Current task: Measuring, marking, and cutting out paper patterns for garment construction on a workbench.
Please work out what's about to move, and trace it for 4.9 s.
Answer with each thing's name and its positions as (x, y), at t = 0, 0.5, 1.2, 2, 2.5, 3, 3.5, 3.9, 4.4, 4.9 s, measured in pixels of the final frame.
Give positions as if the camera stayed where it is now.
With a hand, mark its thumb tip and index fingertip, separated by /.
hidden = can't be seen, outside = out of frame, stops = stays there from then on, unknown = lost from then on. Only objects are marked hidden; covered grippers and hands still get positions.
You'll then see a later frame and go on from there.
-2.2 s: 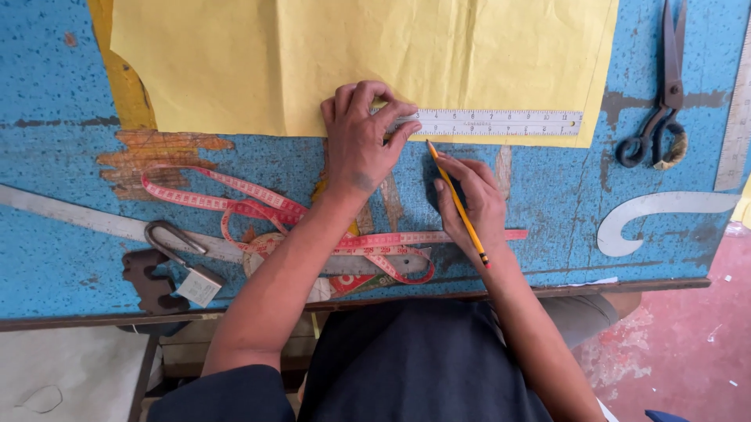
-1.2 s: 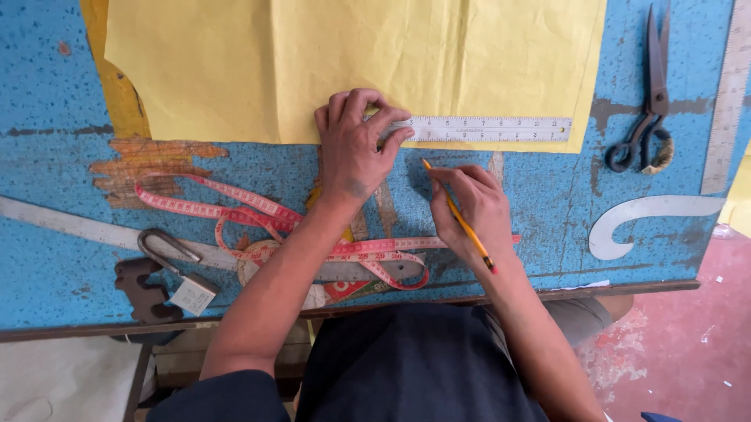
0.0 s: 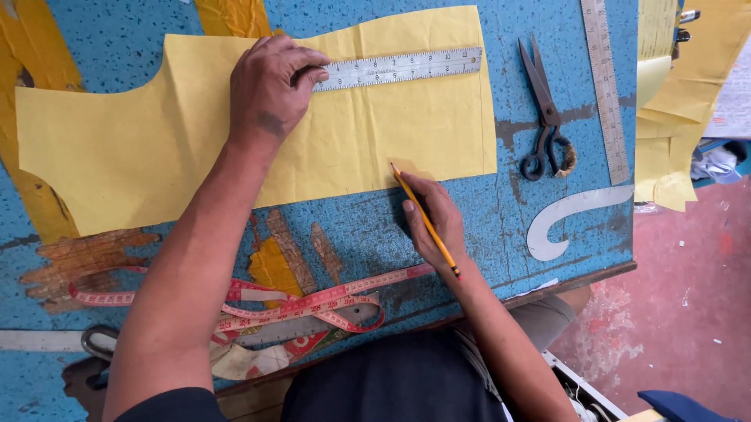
short steel ruler: (381, 69) (380, 69) (381, 70) (382, 71) (384, 70) (382, 71) (381, 74) (383, 70) (378, 66) (344, 89)
yellow pencil: (425, 219) (445, 141) (436, 140) (380, 149) (385, 147) (386, 147) (369, 151) (367, 147) (437, 137) (447, 128)
left hand: (323, 70)/(325, 59) (323, 70)/(324, 59) (322, 71)/(324, 58) (325, 72)/(327, 60) (326, 73)/(328, 62) (327, 73)/(329, 61) (326, 72)/(327, 61) (327, 73)/(329, 62) (321, 71)/(323, 61) (365, 155)/(362, 110)
right hand: (408, 202)/(404, 175) (431, 124)/(431, 105) (420, 121)/(419, 102) (364, 131)/(360, 112) (371, 129)/(365, 110) (371, 127)/(366, 108) (348, 131)/(343, 112) (350, 129)/(341, 110) (418, 115)/(410, 102) (429, 106)/(417, 94)

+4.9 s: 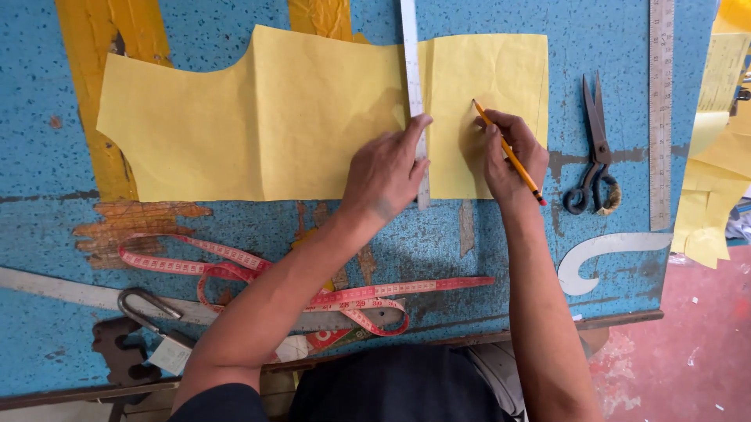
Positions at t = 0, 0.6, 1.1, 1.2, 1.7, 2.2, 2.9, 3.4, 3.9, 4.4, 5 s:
short steel ruler: (415, 100) (433, 109) (462, 130) (461, 131) (466, 131) (465, 138) (416, 131) (413, 125) stops
yellow pencil: (508, 151) (512, 147) (511, 149) (511, 149) (504, 158) (488, 136) (511, 196) (455, 161) (458, 156) (458, 155) (466, 253)
left hand: (422, 165)/(429, 122) (444, 181)/(438, 104) (460, 198)/(471, 118) (460, 198)/(471, 118) (457, 201)/(479, 118) (465, 200)/(468, 118) (418, 191)/(422, 105) (415, 191)/(416, 103) stops
right hand: (494, 128)/(484, 114) (496, 122)/(485, 109) (493, 121)/(485, 114) (493, 122)/(485, 113) (490, 133)/(489, 117) (476, 115)/(478, 89) (504, 168)/(509, 153) (439, 146)/(439, 123) (441, 143)/(434, 121) (444, 141)/(434, 119) (442, 214)/(427, 199)

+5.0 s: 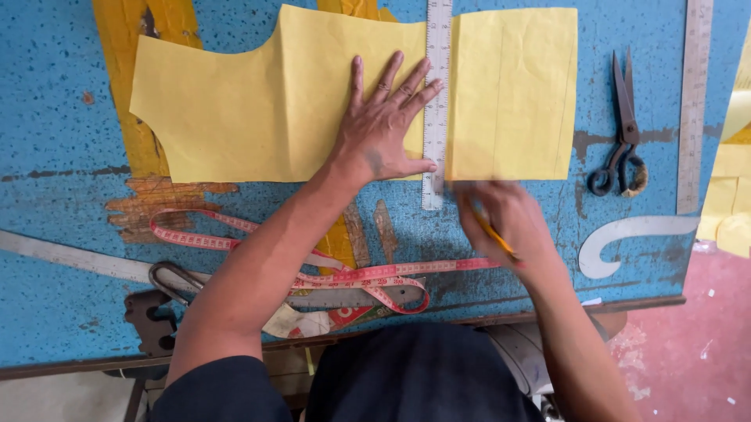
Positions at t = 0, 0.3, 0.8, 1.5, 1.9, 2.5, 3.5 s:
short steel ruler: (437, 101) (424, 98) (406, 99) (408, 110) (407, 111) (428, 117) (449, 165)
yellow pencil: (490, 230) (478, 152) (456, 136) (453, 137) (437, 117) (480, 144) (483, 154)
left hand: (437, 172)/(441, 80) (421, 171)/(428, 81) (407, 173)/(409, 82) (410, 174)/(412, 85) (410, 173)/(411, 85) (426, 191)/(436, 101) (442, 149)/(457, 81)
right hand: (466, 190)/(451, 176) (464, 133)/(462, 118) (437, 119)/(436, 104) (437, 119)/(432, 102) (426, 106)/(425, 76) (468, 133)/(462, 111) (476, 133)/(469, 111)

